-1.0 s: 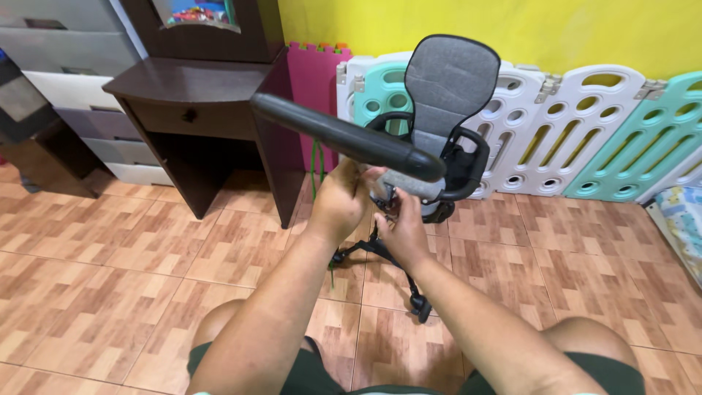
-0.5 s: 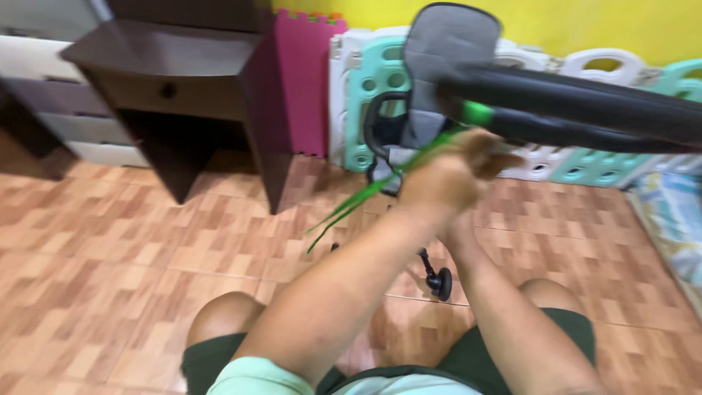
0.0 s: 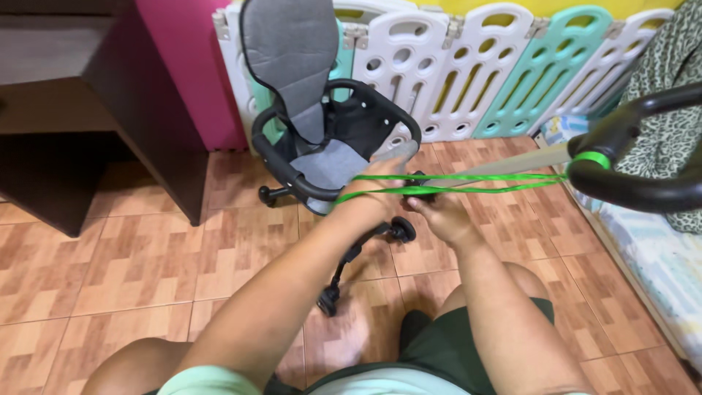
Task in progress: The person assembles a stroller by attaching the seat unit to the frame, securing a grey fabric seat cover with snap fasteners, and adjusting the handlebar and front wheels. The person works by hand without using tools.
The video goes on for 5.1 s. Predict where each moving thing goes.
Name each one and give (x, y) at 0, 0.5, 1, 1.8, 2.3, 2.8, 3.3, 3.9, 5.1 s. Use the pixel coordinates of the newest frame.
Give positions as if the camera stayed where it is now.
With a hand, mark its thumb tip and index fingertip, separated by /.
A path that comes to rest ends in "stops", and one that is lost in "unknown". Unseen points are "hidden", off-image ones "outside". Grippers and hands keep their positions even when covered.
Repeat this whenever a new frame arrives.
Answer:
black stroller with grey seat and push handle: (340, 167) (342, 173) (341, 174) (340, 169) (336, 169) (336, 163) (349, 165) (346, 170) (362, 193)
left hand: (407, 176)/(415, 163) (435, 209)/(425, 204) (387, 219)/(383, 214) (427, 180)/(410, 187) (428, 179)/(402, 185) (420, 176)/(400, 178) (400, 195)/(409, 160) (403, 207)/(402, 168) (330, 236)/(317, 215)
right hand: (410, 200)/(408, 187) (477, 189)/(465, 177) (482, 221)/(504, 202) (477, 179)/(488, 168) (478, 180)/(488, 170) (467, 184)/(478, 173) (560, 206)/(649, 168) (468, 224)/(475, 184) (394, 276)/(387, 256)

